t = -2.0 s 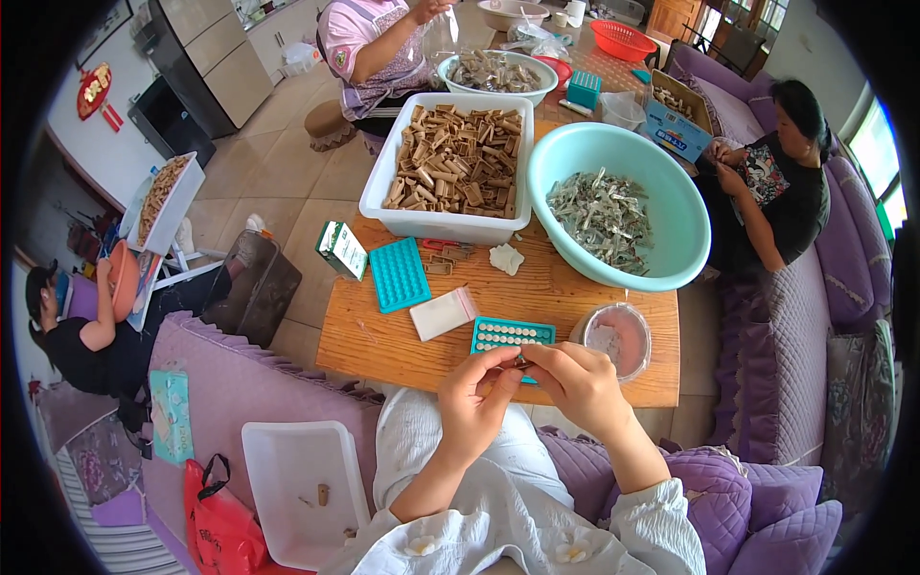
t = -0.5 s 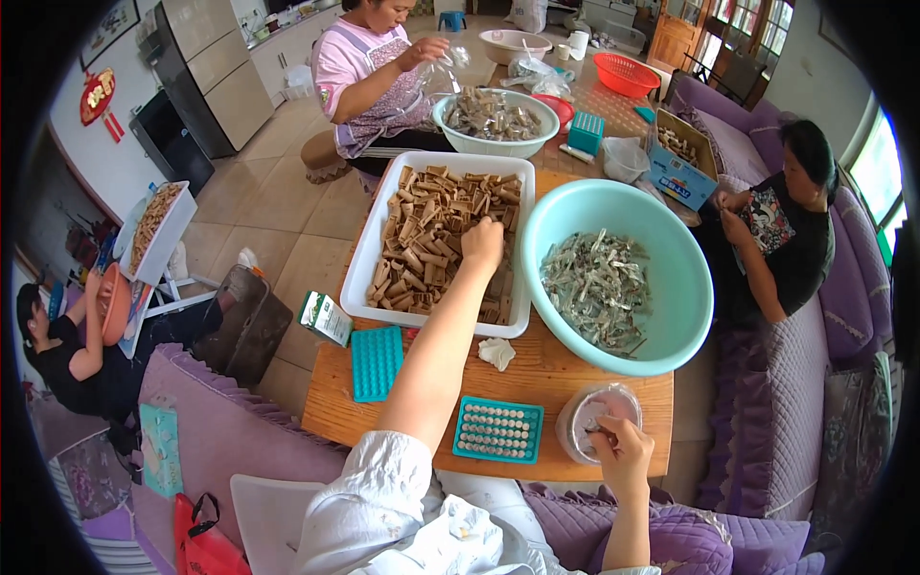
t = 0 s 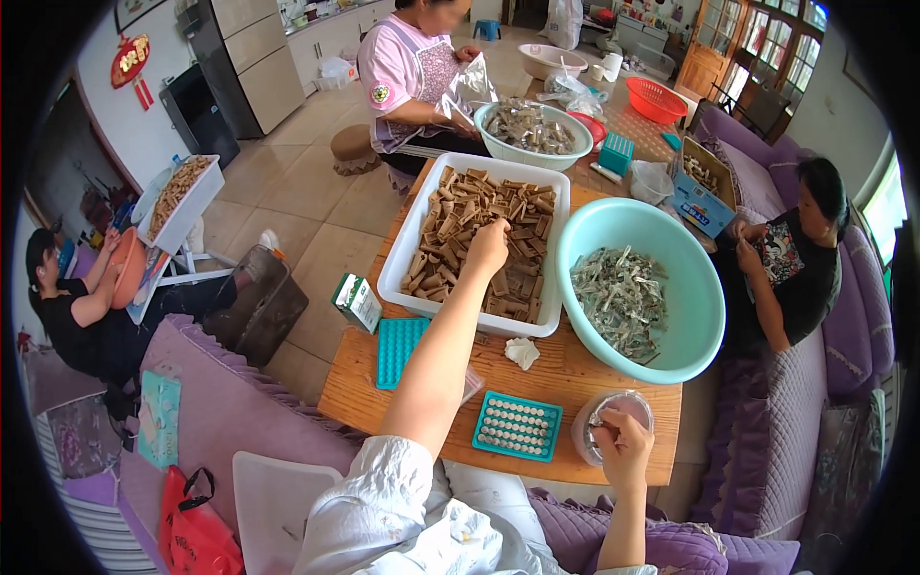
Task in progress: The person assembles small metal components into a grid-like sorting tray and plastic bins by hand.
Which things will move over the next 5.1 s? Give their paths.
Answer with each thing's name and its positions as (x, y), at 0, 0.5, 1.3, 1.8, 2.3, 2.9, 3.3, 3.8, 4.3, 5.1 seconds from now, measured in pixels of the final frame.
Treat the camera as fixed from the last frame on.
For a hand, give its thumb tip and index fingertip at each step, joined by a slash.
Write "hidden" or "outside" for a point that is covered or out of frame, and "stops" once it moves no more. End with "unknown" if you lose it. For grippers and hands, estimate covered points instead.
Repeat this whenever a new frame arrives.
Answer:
brown plastic housing shell: hidden hidden (533, 451) (525, 482) (520, 492) (510, 479) (509, 485) (503, 490) (508, 474) (478, 463)
small LED component with metal leads: (597, 424) (612, 426) (545, 460) (528, 497) (526, 502) (506, 477) (505, 482) (501, 488) (508, 474) (476, 461)
left hand: (505, 238)/(505, 230) (535, 254)/(535, 239) (544, 470)/(546, 438) (528, 500)/(529, 459) (529, 516)/(532, 472) (505, 485)/(506, 452) (506, 489)/(505, 456) (495, 494)/(501, 460) (511, 483)/(514, 456) (476, 464)/(473, 436)
right hand: (596, 428)/(603, 416) (611, 430)/(617, 419) (552, 466)/(558, 465) (534, 503)/(540, 502) (536, 507)/(543, 508) (539, 494)/(537, 478) (541, 504)/(535, 494) (536, 504)/(534, 483) (520, 486)/(520, 461) (552, 421)/(552, 405)

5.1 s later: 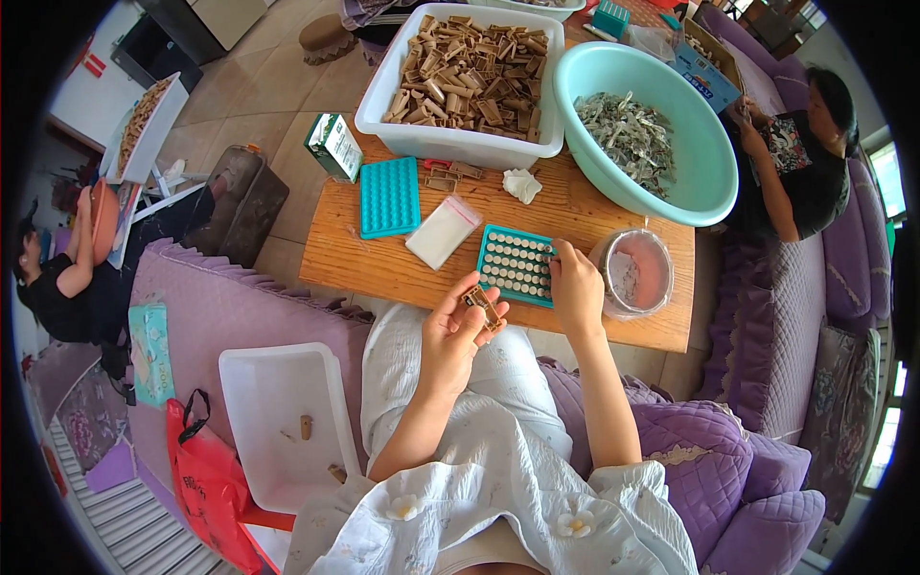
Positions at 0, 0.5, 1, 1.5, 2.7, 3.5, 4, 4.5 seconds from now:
brown plastic housing shell: (482, 306) (492, 323) (482, 323) (495, 336) (501, 336) (507, 320) (483, 308) (477, 306)
left hand: (479, 306)/(472, 275) (494, 324)/(498, 297) (480, 326)/(491, 307) (493, 330)/(504, 305) (501, 327)/(512, 308) (512, 312)/(523, 295) (484, 300)/(494, 286) (479, 297)/(488, 281)
right hand: (559, 262)/(558, 243) (505, 319)/(504, 308) (562, 272)/(559, 251) (512, 325)/(513, 317) (517, 324)/(517, 317) (515, 309)/(497, 282) (478, 111)/(485, 103) (524, 121)/(520, 117)

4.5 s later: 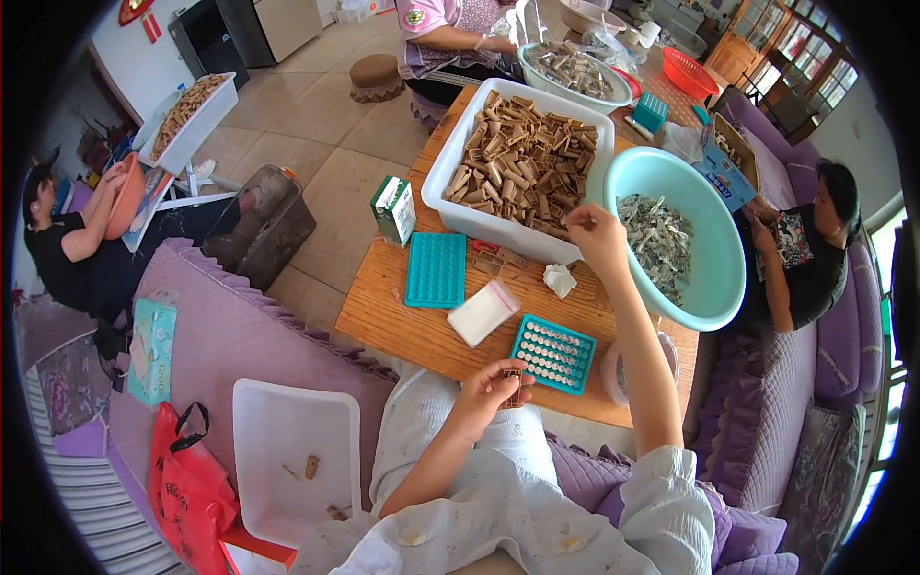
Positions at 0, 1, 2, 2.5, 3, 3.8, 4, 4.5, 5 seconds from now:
brown plastic housing shell: (510, 387) (506, 393) (511, 413) (520, 405) (524, 413) (509, 408) (466, 408) (457, 439) (458, 442)
brown plastic cover piece: (565, 223) (541, 385) (511, 409) (520, 402) (524, 410) (510, 407) (464, 408) hidden hidden
left hand: (515, 379)/(523, 365) (496, 396)/(498, 364) (515, 418)/(524, 392) (509, 409)/(532, 389) (514, 421)/(537, 400) (497, 404)/(516, 388) (448, 399)/(468, 394) (456, 424)/(462, 431) (451, 421)/(458, 426)
right hand: (575, 223)/(572, 217) (537, 403)/(547, 382) (506, 425)/(512, 412) (508, 421)/(514, 412) (515, 431)/(521, 426) (521, 446)/(517, 426) (554, 438)/(552, 423) (623, 406)/(621, 402) (627, 348)/(624, 349)

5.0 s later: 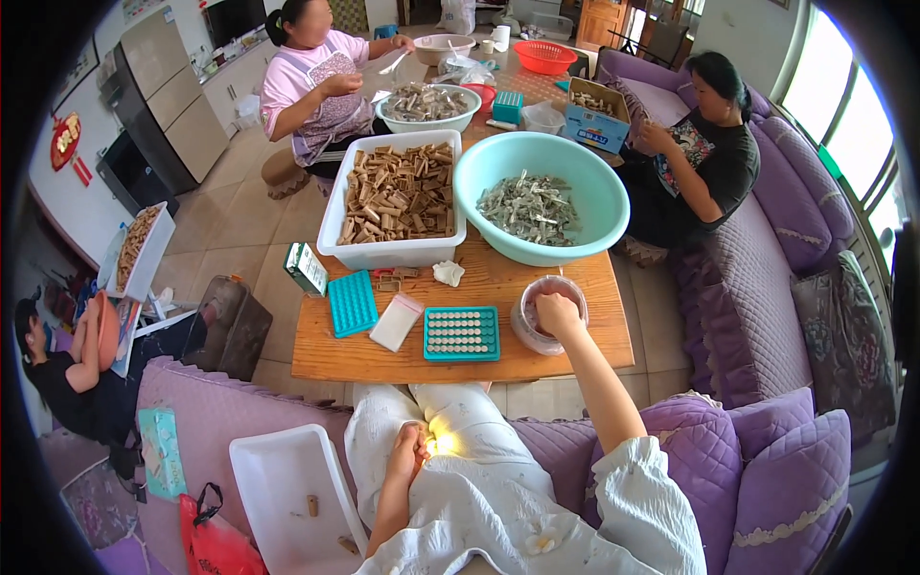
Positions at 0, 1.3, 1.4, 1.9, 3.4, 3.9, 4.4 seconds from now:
brown plastic housing shell: (425, 443) (420, 427) (421, 411) (408, 384) (442, 424) (295, 517) (298, 500)
brown plastic cover piece: hidden (419, 427) (420, 411) (407, 384) hidden hidden hidden
small clear plastic tab: hidden (537, 294) (476, 328) (404, 365) hidden hidden hidden
left hand: (411, 426)/(421, 429) (405, 418)/(422, 411) (402, 399)/(419, 388) (379, 368)/(416, 357) (438, 422)/(450, 419) (300, 514)/(285, 512) (386, 313)/(385, 301)
right hand: (543, 307)/(543, 310) (544, 300)/(540, 285) (495, 336)/(489, 310) (423, 365)/(418, 347) (448, 421)/(439, 416) (463, 430)/(456, 427) (488, 408)/(481, 404)

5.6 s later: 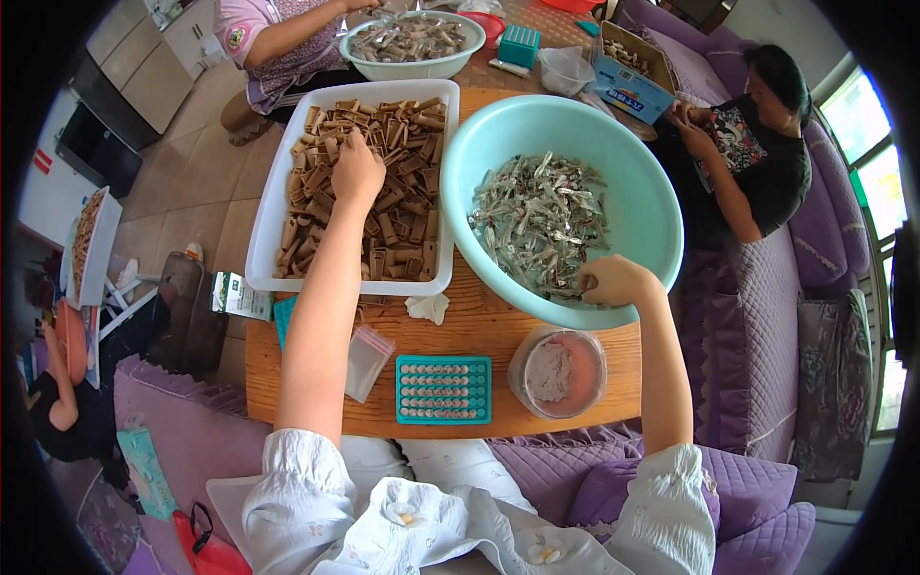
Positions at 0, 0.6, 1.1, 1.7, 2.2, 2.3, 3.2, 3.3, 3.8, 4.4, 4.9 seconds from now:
brown plastic housing shell: hidden (379, 134) (452, 320) (362, 483) (377, 469) (376, 472) (380, 466) (379, 468) (380, 466) (382, 477) (392, 522)
small LED component with metal leads: hidden hidden hidden hidden hidden hidden hidden hidden (526, 145) (593, 227) (404, 503)
metal component in clear sleeve: hidden (573, 232) (627, 176) (653, 161) hidden hidden hidden hidden hidden hidden hidden
left hand: (373, 157)/(359, 142) (380, 135)/(383, 133) (458, 326)/(472, 323) (359, 472)/(362, 467) (375, 463)/(378, 459) (375, 464)/(378, 459) (379, 461)/(384, 456) (379, 464)/(384, 459) (381, 462)/(387, 458) (381, 473)/(388, 466) (416, 513)/(392, 503)
right hand: (591, 296)/(587, 289) (582, 235)/(574, 229) (631, 178)/(629, 172) (668, 168)/(656, 165) (625, 197)/(618, 192) (602, 235)/(594, 230) (495, 213)/(498, 201) (480, 215)/(488, 198) (536, 155)/(532, 149) (605, 229)/(590, 224) (413, 502)/(403, 492)

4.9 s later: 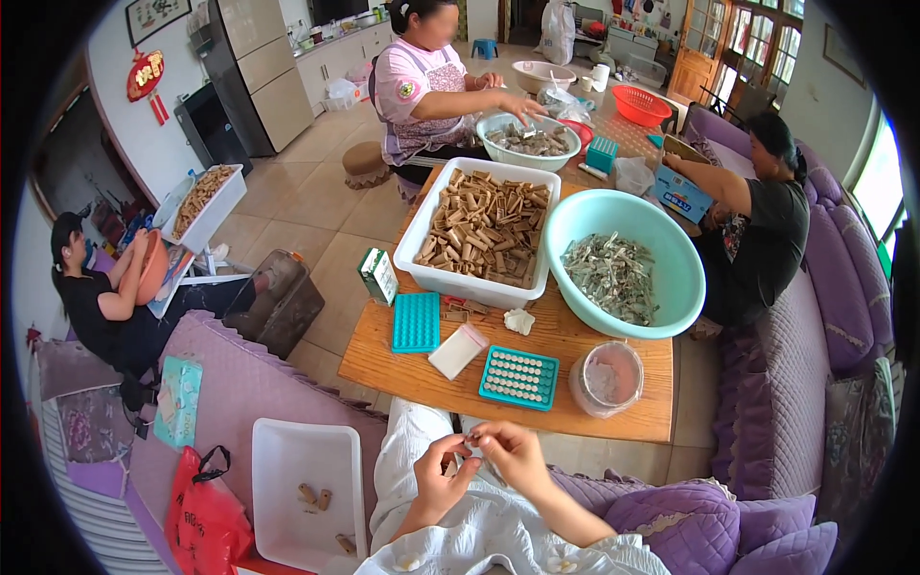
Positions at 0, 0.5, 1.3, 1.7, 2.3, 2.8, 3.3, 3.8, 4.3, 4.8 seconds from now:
brown plastic housing shell: (454, 460) hidden hidden (449, 397) (464, 409) (470, 418) (464, 421) (471, 423) (476, 425) (460, 368)
small LED component with metal leads: (471, 443) (465, 459) (486, 444) (563, 353) (483, 417) (474, 425) (467, 421) (473, 423) (477, 425) (457, 368)
left hand: (479, 455)/(461, 441) (463, 459)/(460, 447) (470, 446)/(463, 424) (463, 398)/(460, 373) (454, 411)/(471, 386) (471, 424)/(476, 401) (469, 426)/(469, 396) (477, 424)/(482, 405) (473, 433)/(472, 408) (457, 375)/(461, 341)
right hand: (480, 440)/(473, 434) (470, 462)/(464, 458) (492, 451)/(494, 442) (569, 356)/(565, 355) (489, 424)/(494, 420) (483, 428)/(487, 428) (480, 436)/(476, 425) (487, 436)/(487, 424) (498, 430)/(502, 425) (509, 388)/(512, 386)

